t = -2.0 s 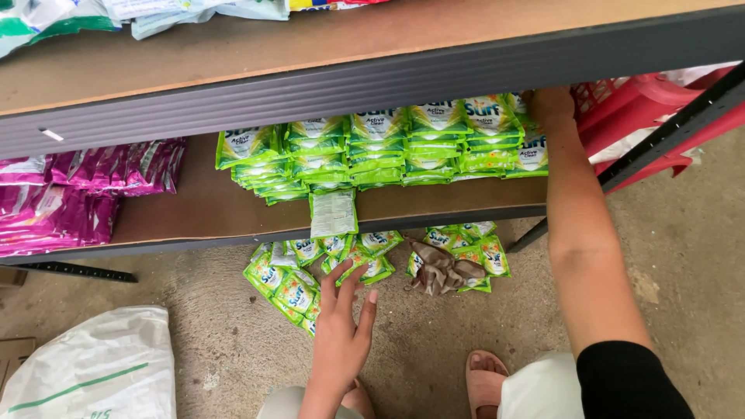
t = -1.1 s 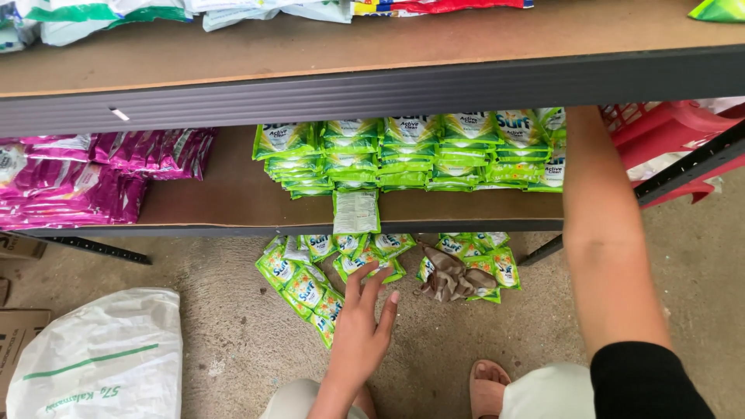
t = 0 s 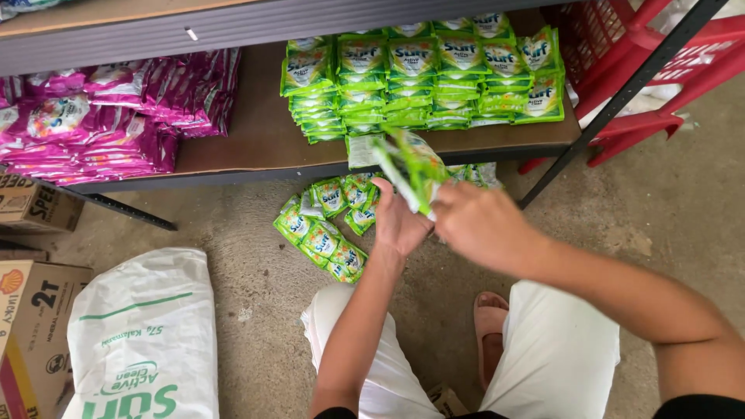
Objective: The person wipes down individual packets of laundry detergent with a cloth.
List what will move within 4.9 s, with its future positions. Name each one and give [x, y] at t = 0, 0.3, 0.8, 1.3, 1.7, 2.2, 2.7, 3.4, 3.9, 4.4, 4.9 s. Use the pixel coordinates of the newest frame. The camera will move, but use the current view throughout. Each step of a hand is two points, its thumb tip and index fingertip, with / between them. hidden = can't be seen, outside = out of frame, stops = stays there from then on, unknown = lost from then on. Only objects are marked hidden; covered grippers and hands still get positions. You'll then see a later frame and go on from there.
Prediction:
folded bundle of green Surf sachets: [410, 169] [404, 201] [407, 212] [430, 236] [440, 246] [461, 212] [448, 195] [411, 180] [394, 183] [394, 186] [432, 189]
left hand: [374, 179]/[427, 164] [366, 192]/[431, 158] [399, 201]/[434, 184] [419, 211]/[457, 216] [443, 219]/[474, 230] [457, 232]/[454, 198] [465, 213]/[434, 175] [433, 199]/[409, 180] [420, 195]/[400, 183] [417, 198]/[398, 185] [459, 207]/[442, 188]
right hand: [444, 226]/[447, 219] [416, 269]/[415, 255] [432, 235]/[438, 207] [464, 194]/[459, 181] [441, 224]/[443, 197] [449, 202]/[467, 186] [456, 191]/[459, 148] [553, 69]/[566, 79] [534, 56]/[555, 57] [530, 69]/[518, 56] [516, 181]/[486, 138]

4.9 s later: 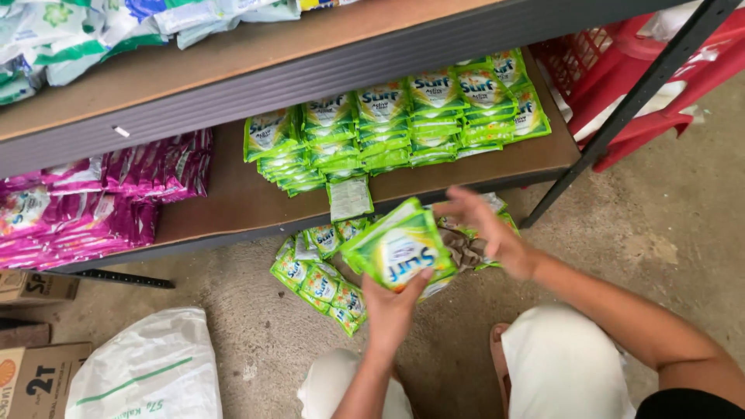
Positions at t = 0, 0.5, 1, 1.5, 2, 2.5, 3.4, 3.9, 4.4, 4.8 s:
folded bundle of green Surf sachets: [399, 250] [454, 264] [548, 111] [546, 88] [535, 90] [520, 76] [518, 81] [520, 81] [522, 88] [527, 109]
left hand: [430, 269]/[410, 247] [481, 275]/[448, 236] [422, 254]/[398, 222] [416, 256]/[393, 225] [406, 253]/[393, 232] [406, 249]/[398, 227] [405, 246]/[401, 225] [398, 249]/[394, 230] [402, 250]/[398, 232] [393, 253]/[389, 235]
right hand: [484, 245]/[451, 190] [483, 263]/[466, 234] [579, 65]/[579, 52] [565, 31]/[560, 30] [535, 49]/[530, 55] [531, 71]/[538, 74] [515, 83]/[518, 89] [518, 81]/[530, 80] [512, 70]/[521, 47] [552, 66]/[558, 37]

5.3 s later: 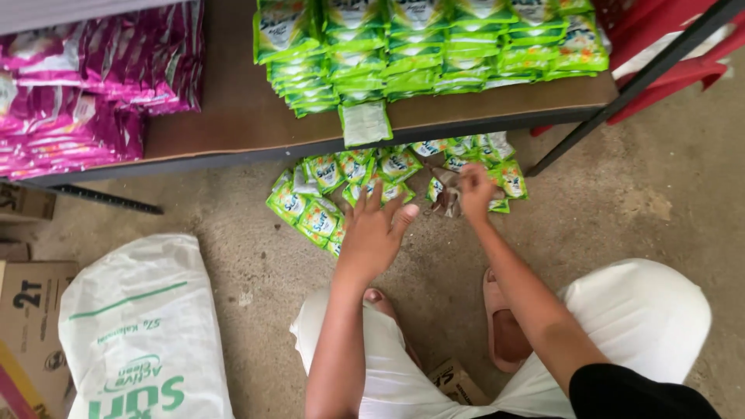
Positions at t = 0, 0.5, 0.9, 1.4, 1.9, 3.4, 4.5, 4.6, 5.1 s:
brown striped cloth: [448, 196] [476, 196] [435, 205] [424, 208] [416, 211] [498, 263] [460, 238] [435, 242] [396, 265]
long strip of green Surf sachets: [390, 177] [390, 177] [390, 177] [390, 177] [390, 180] [395, 191] [371, 243] [379, 242] [402, 319]
left hand: [413, 210]/[403, 192] [314, 183]/[294, 164] [297, 190]/[291, 177] [327, 188]/[323, 173] [324, 173]/[324, 162] [286, 204]/[297, 158] [354, 193]/[379, 172] [365, 195]/[394, 164] [368, 172]/[417, 144]
right hand: [465, 174]/[463, 169] [448, 196]/[449, 190] [390, 213]/[377, 202] [369, 187]/[357, 183] [400, 189]/[394, 179] [524, 184]/[502, 168] [492, 208]/[480, 172] [466, 208]/[473, 170] [397, 257]/[374, 211]

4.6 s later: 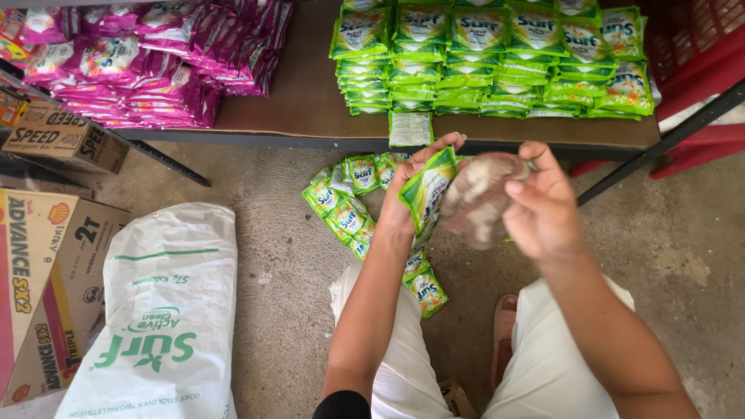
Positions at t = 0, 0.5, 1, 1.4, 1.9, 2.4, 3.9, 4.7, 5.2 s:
brown striped cloth: [481, 198] [440, 215] [429, 241] [431, 232] [469, 242] [468, 223] [461, 194] [431, 231] [449, 212]
long strip of green Surf sachets: [426, 204] [456, 278] [474, 298] [553, 272] [688, 228] outside [516, 163] [537, 163] [611, 179]
left hand: [421, 164]/[451, 143] [429, 144]/[475, 128] [403, 156]/[445, 122] [398, 156]/[422, 119] [452, 169]/[462, 120] [455, 176]/[449, 138] [426, 170]/[454, 154] [415, 161]/[424, 138] [466, 186]/[449, 180]
right hand: [510, 184]/[522, 153] [439, 219]/[428, 176] [422, 232]/[431, 181] [421, 230]/[456, 169] [466, 170]/[463, 141] [479, 144]/[461, 152] [458, 211]/[467, 167] [430, 224]/[440, 193] [436, 220]/[440, 186]

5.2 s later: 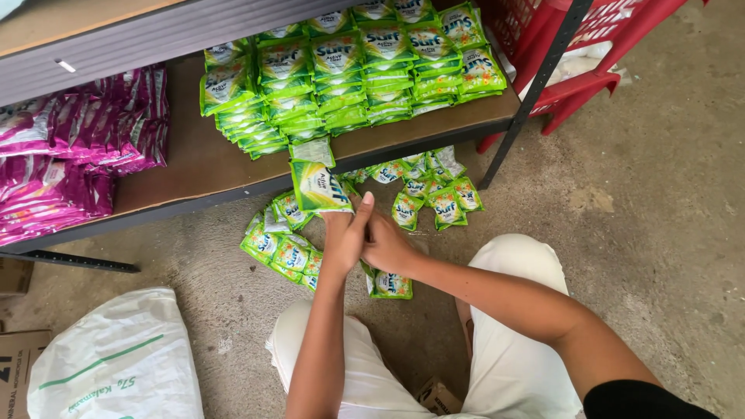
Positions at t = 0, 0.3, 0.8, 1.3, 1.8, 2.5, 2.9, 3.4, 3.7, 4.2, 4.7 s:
brown striped cloth: [363, 227] [387, 250] [424, 258] [397, 183] [392, 168] [368, 196] [342, 197] [423, 164] [408, 173] [373, 177] [376, 178]
long strip of green Surf sachets: [332, 198] [332, 203] [348, 228] [350, 217] [382, 226] [385, 249] [386, 273] [317, 228] [331, 209] [358, 207] [362, 214]
left hand: [369, 198]/[356, 197] [380, 207]/[374, 200] [319, 205]/[325, 188] [328, 187]/[337, 165] [368, 198]/[383, 179] [367, 199]/[369, 181] [292, 190]/[322, 170] [245, 193]/[270, 166] [281, 186]/[317, 156] [321, 198]/[345, 159] [310, 191]/[363, 167]
right hand: [353, 238]/[347, 205] [359, 218]/[355, 198] [372, 237]/[349, 225] [408, 177]/[406, 159] [394, 162]/[390, 142] [371, 180]/[354, 149] [377, 227]/[364, 188] [509, 93]/[488, 85] [363, 246]/[354, 220] [378, 213]/[364, 168] [379, 191]/[377, 141]

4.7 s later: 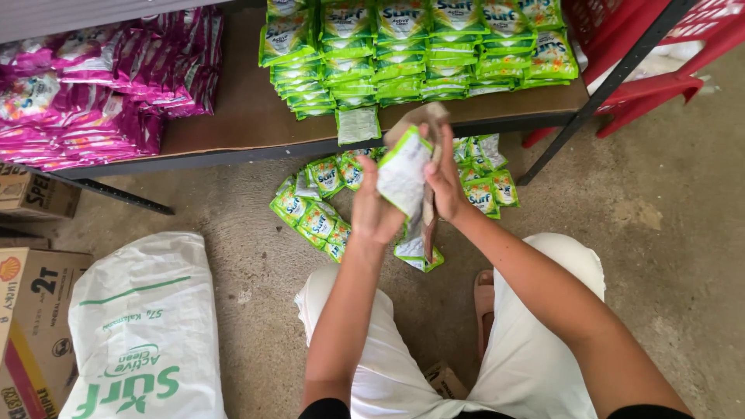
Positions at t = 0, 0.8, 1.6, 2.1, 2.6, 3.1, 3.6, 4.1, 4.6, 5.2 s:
brown striped cloth: [427, 151] [431, 204] [394, 156] [407, 178] [411, 181] [438, 208] [441, 203] [386, 220] [449, 203] [410, 224]
long strip of green Surf sachets: [405, 186] [407, 168] [392, 131] [364, 154] [382, 153] [379, 164] [404, 176] [376, 157] [379, 157] [382, 156]
left hand: [358, 155]/[413, 140] [390, 160]/[413, 154] [360, 158]/[399, 135] [357, 159]/[386, 130] [356, 155]/[383, 126] [294, 152]/[361, 114] [380, 163]/[401, 149] [334, 151]/[365, 116] [333, 154]/[366, 117] [342, 154]/[377, 117]
right hand: [430, 165]/[433, 114] [420, 143]/[423, 150] [394, 198]/[384, 157] [395, 206]/[390, 163] [396, 212]/[398, 176] [437, 142]/[417, 141] [440, 133]/[439, 139] [380, 202]/[380, 192] [375, 204]/[382, 190] [390, 193]/[393, 181]

